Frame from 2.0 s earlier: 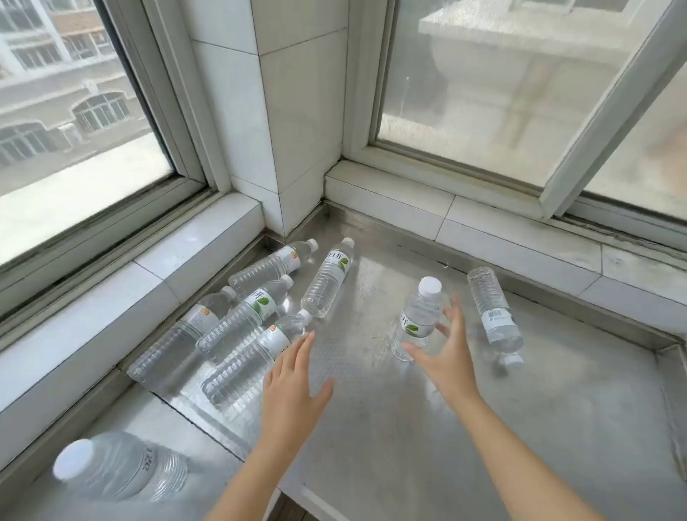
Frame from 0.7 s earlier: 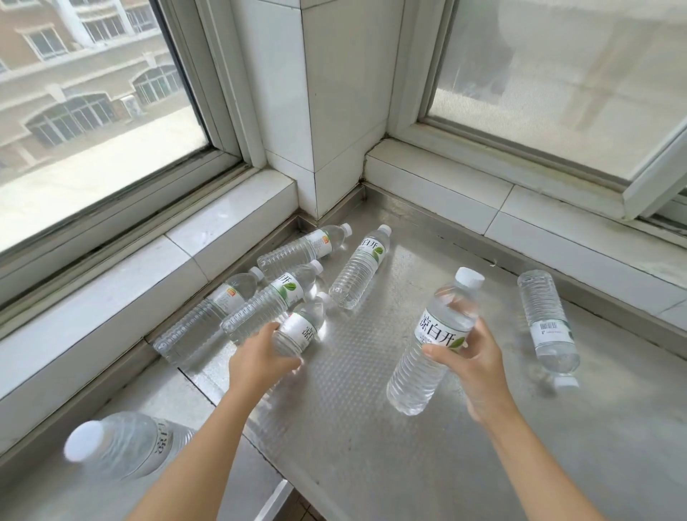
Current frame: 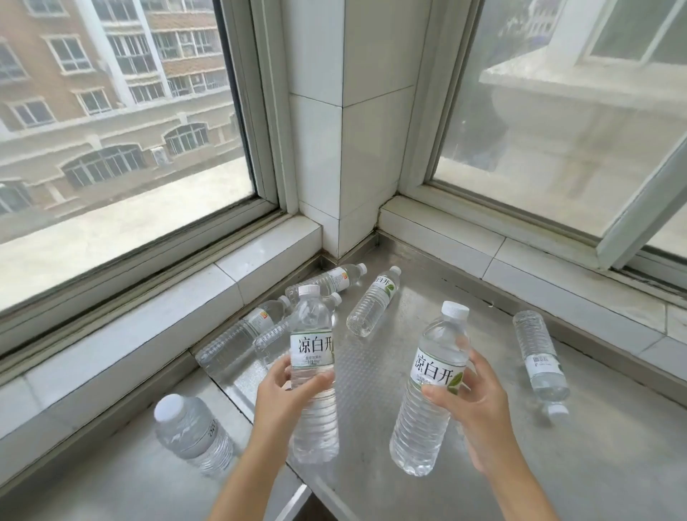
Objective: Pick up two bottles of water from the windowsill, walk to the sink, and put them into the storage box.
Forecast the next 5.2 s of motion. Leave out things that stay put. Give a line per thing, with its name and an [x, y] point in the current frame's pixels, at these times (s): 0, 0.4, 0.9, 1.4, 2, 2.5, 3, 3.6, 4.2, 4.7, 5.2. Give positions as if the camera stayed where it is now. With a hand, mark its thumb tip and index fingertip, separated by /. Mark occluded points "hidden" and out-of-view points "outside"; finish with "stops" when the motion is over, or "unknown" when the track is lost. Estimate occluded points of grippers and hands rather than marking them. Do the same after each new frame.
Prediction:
clear water bottle with white cap: [432, 391] [446, 466] outside hidden hidden hidden hidden hidden hidden hidden hidden
clear water bottle with white cap: [312, 374] [330, 508] hidden hidden hidden hidden hidden hidden hidden hidden hidden
left hand: [336, 379]/[315, 356] [372, 498]/[280, 426] unknown
right hand: [419, 398]/[445, 345] [446, 487]/[445, 372] outside unknown

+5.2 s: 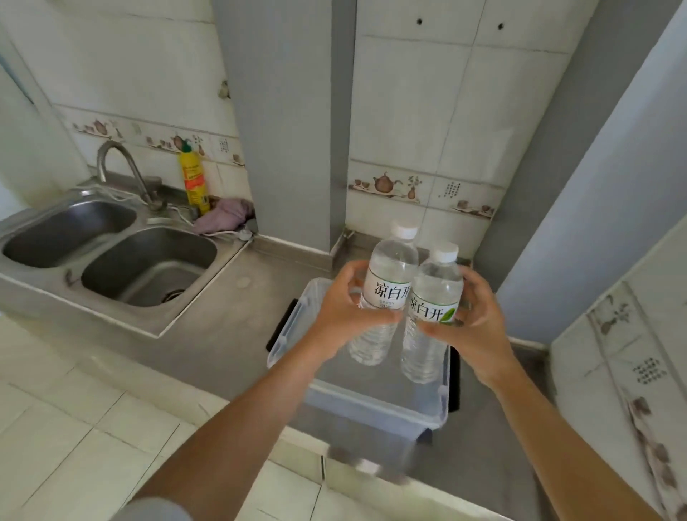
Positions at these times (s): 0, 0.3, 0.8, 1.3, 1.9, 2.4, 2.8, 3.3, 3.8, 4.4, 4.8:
clear water bottle with white cap: [433, 315] [426, 305] [426, 322] [423, 323] [423, 327] [423, 327] hidden hidden hidden hidden hidden
clear water bottle with white cap: [383, 295] [391, 291] [394, 312] [391, 313] [393, 314] [393, 314] hidden hidden hidden hidden hidden
left hand: [402, 319]/[376, 270] [399, 313]/[385, 272] [393, 334]/[392, 297] [392, 336]/[387, 291] [396, 324]/[394, 296] outside unknown
right hand: [418, 333]/[444, 272] [413, 320]/[435, 273] [420, 341]/[432, 301] [415, 339]/[431, 298] [450, 348]/[470, 321] outside unknown

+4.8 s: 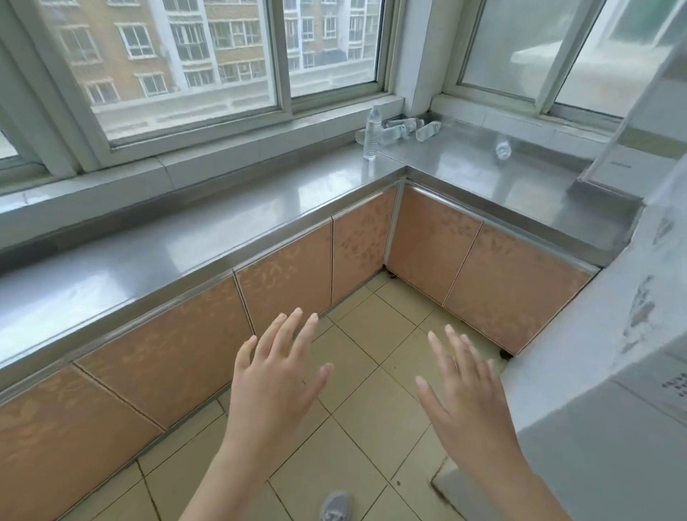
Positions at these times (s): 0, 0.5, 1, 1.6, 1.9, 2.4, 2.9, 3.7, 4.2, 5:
clear water bottle with white cap: [372, 133] [372, 133] [372, 133] [372, 133] [372, 133] [368, 135] [365, 122] [362, 116] [366, 110] [359, 135]
clear water bottle with white cap: [392, 134] [392, 134] [392, 134] [392, 134] [392, 134] [392, 134] [395, 133] [397, 133] [397, 110] [368, 125]
left hand: [325, 367]/[309, 327] [379, 223]/[368, 207] [401, 164]/[388, 157] [395, 134]/[384, 122] [386, 133]/[365, 123] [378, 139]/[365, 135] [376, 125]/[365, 122] [373, 121]/[362, 116] [379, 114]/[358, 105] [375, 132]/[344, 131]
right hand: [423, 380]/[430, 337] [450, 224]/[458, 208] [452, 155]/[453, 147] [440, 119]/[441, 116] [425, 111]/[425, 112] [407, 119]/[408, 115] [389, 125]/[402, 134] [391, 128]/[401, 128] [394, 110]/[400, 95] [376, 130]/[356, 100]

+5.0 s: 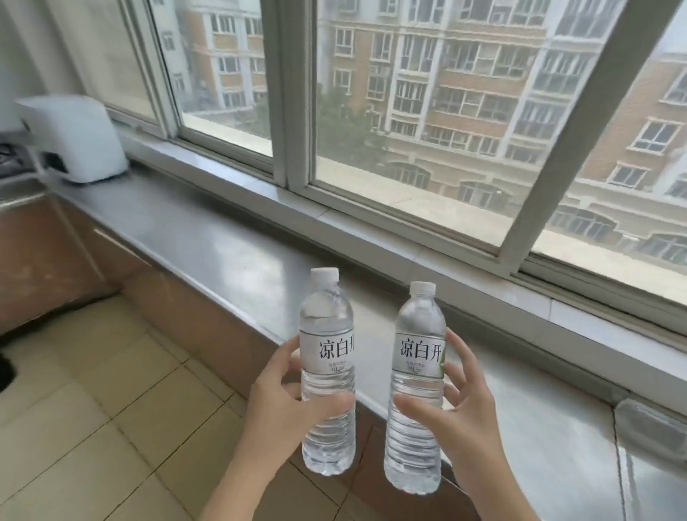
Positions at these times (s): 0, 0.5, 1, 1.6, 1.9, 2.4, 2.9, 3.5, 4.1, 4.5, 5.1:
clear water bottle with white cap: [327, 373] outside outside outside hidden hidden hidden hidden outside outside outside
clear water bottle with white cap: [416, 388] [53, 372] outside outside outside outside outside outside outside outside outside
left hand: [353, 407]/[317, 338] outside outside outside unknown
right hand: [394, 411]/[438, 330] [8, 408]/[50, 305] outside outside outside outside outside unknown

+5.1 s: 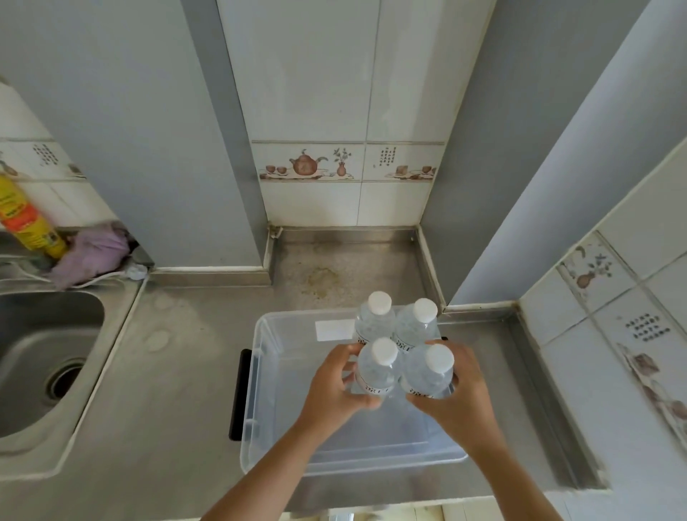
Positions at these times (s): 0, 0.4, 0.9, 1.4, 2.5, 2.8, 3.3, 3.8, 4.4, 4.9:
left hand: [384, 403]/[369, 354] [384, 406]/[367, 358] [380, 414]/[356, 351] outside/[460, 430] unknown
right hand: [408, 398]/[427, 349] [406, 392]/[429, 347] [413, 407]/[446, 349] outside unknown

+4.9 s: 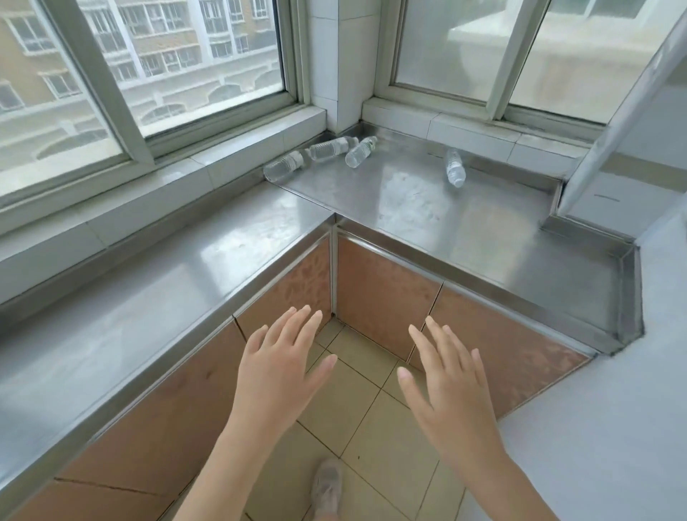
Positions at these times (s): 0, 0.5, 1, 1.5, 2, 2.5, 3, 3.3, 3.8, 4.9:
clear water bottle with white cap: [332, 148] [332, 148] [332, 148] [332, 148] [335, 146] [333, 148] [340, 129] [338, 128] [333, 133] [177, 267]
clear water bottle with white cap: [361, 151] [361, 151] [361, 151] [361, 151] [361, 151] [361, 150] [364, 150] [364, 139] [368, 124] [204, 225]
left hand: [331, 355]/[316, 320] [368, 210]/[358, 199] [372, 161]/[362, 156] [350, 145]/[343, 138] [335, 162]/[333, 146] [338, 161]/[331, 146] [348, 129]/[338, 124] [341, 121]/[337, 125] [344, 131]/[331, 131] [199, 254]/[104, 256]
right hand: [407, 367]/[411, 322] [419, 212]/[426, 201] [407, 160]/[411, 158] [380, 131]/[383, 134] [358, 143]/[367, 137] [350, 151]/[366, 139] [355, 151]/[369, 140] [357, 142]/[368, 129] [363, 137]/[370, 112] [222, 255]/[175, 194]

